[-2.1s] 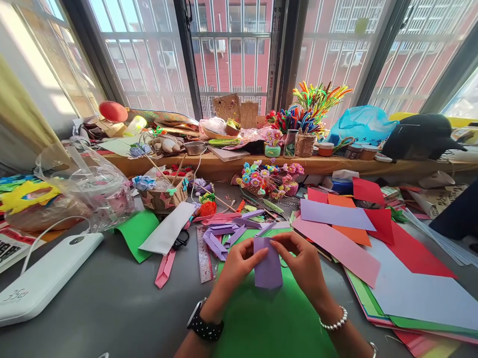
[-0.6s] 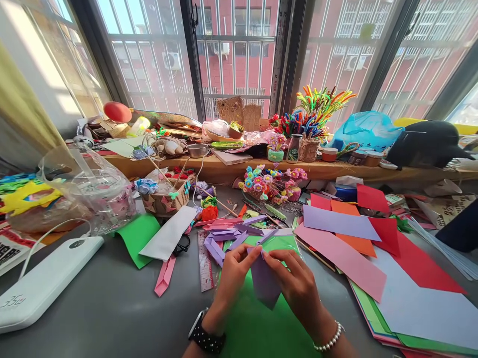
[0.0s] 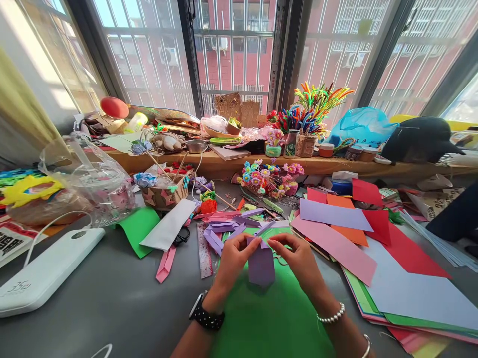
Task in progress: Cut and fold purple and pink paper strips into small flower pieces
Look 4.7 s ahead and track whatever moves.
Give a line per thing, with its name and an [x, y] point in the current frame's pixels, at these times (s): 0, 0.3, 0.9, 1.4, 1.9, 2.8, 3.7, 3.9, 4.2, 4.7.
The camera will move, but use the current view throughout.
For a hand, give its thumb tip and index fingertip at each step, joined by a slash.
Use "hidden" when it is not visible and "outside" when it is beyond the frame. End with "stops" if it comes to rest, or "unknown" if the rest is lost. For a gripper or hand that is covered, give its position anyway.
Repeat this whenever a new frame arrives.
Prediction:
left hand: [262, 240]/[260, 247] [266, 243]/[264, 249] [268, 246]/[260, 236] [271, 253]/[262, 237] [272, 256]/[263, 238] [271, 256]/[261, 235] [270, 249]/[267, 241] [269, 245]/[270, 246] [261, 239]/[262, 241] [265, 243]/[261, 242]
right hand: [270, 241]/[268, 245] [267, 248]/[267, 255] [267, 253]/[271, 261] [269, 250]/[273, 257] [267, 246]/[270, 256] [270, 240]/[270, 250] [268, 247]/[265, 250] [269, 249]/[264, 252] [267, 248]/[265, 254] [269, 249]/[268, 254]

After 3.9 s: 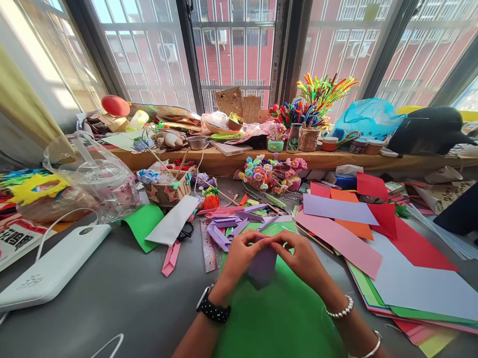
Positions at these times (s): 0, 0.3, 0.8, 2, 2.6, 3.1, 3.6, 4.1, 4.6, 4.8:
folded purple paper piece: [262, 264] [259, 256] [258, 255] [260, 220] [266, 222] [270, 221] [267, 221] stops
left hand: [272, 239]/[273, 240] [264, 233]/[264, 235] [268, 237]/[264, 237] [257, 229]/[245, 217] [265, 236]/[244, 215] [268, 238]/[248, 213] [271, 242]/[252, 217] [271, 241]/[251, 217] [272, 242]/[252, 220] [274, 244]/[255, 220]
right hand: [272, 242]/[267, 246] [270, 242]/[268, 248] [272, 243]/[271, 247] [275, 242]/[271, 232] [275, 242]/[268, 242] [273, 238]/[273, 242] [272, 238]/[274, 230] [271, 236]/[270, 241] [272, 235]/[272, 242] [274, 232]/[275, 246]

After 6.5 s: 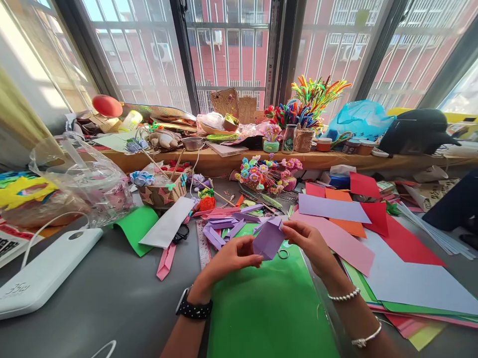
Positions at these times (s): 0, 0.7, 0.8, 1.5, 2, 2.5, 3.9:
left hand: [265, 261]/[266, 253] [258, 238]/[257, 241] [257, 237]/[257, 238] [260, 238]/[262, 233] [258, 233]/[264, 232] [261, 239]/[264, 235] [262, 238]/[262, 239]
right hand: [282, 228]/[278, 226] [280, 232]/[278, 237] [278, 232]/[279, 238] [276, 237]/[269, 231] [274, 238]/[266, 236] [272, 236]/[268, 236] [271, 236]/[269, 242]

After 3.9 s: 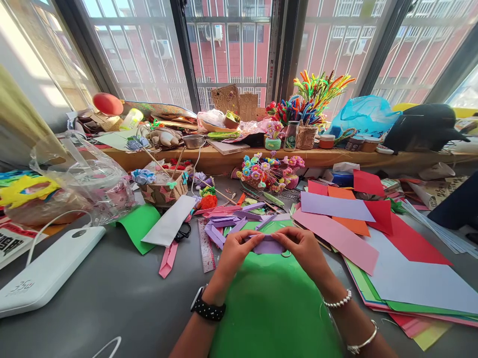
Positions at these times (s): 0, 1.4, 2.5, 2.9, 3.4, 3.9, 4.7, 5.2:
left hand: [264, 236]/[264, 237] [262, 235]/[265, 235] [262, 234]/[264, 232] [262, 235]/[266, 234] [265, 236]/[263, 239] [262, 232]/[259, 240] [268, 241]/[269, 246] [269, 241]/[268, 245]

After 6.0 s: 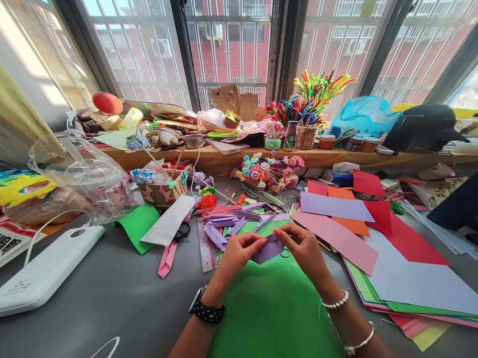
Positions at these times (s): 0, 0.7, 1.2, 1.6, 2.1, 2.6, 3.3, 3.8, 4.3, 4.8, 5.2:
folded purple paper piece: [267, 249] [267, 248] [270, 256] [272, 246] [263, 236] [265, 240] [259, 232] [263, 233] [265, 231] stops
left hand: [268, 241]/[268, 246] [267, 240]/[269, 246] [273, 247]/[273, 255] [275, 248]/[270, 256] [266, 238]/[265, 239] [263, 241]/[258, 236] [259, 232]/[252, 223] [258, 233]/[259, 221] [259, 241]/[261, 234] stops
right hand: [275, 231]/[274, 237] [277, 228]/[274, 239] [272, 236]/[274, 243] [271, 234]/[274, 244] [267, 240]/[266, 238] [270, 240]/[273, 248] [274, 234]/[277, 224] [272, 234]/[274, 238] [277, 232]/[276, 237] [278, 230]/[280, 234] [278, 230]/[280, 235]

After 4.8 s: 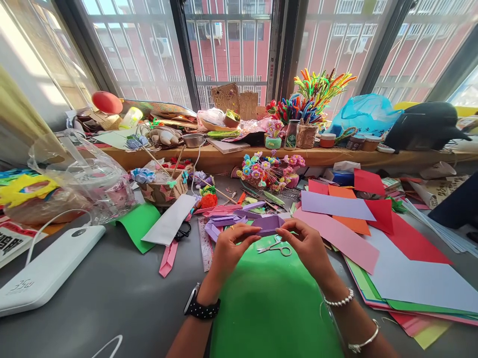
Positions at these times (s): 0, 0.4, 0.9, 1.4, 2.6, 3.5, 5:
left hand: [260, 236]/[262, 229] [260, 236]/[263, 229] [259, 234]/[258, 225] [261, 232]/[251, 216] [259, 230]/[248, 221] [256, 228]/[243, 219] [255, 228]/[239, 222]

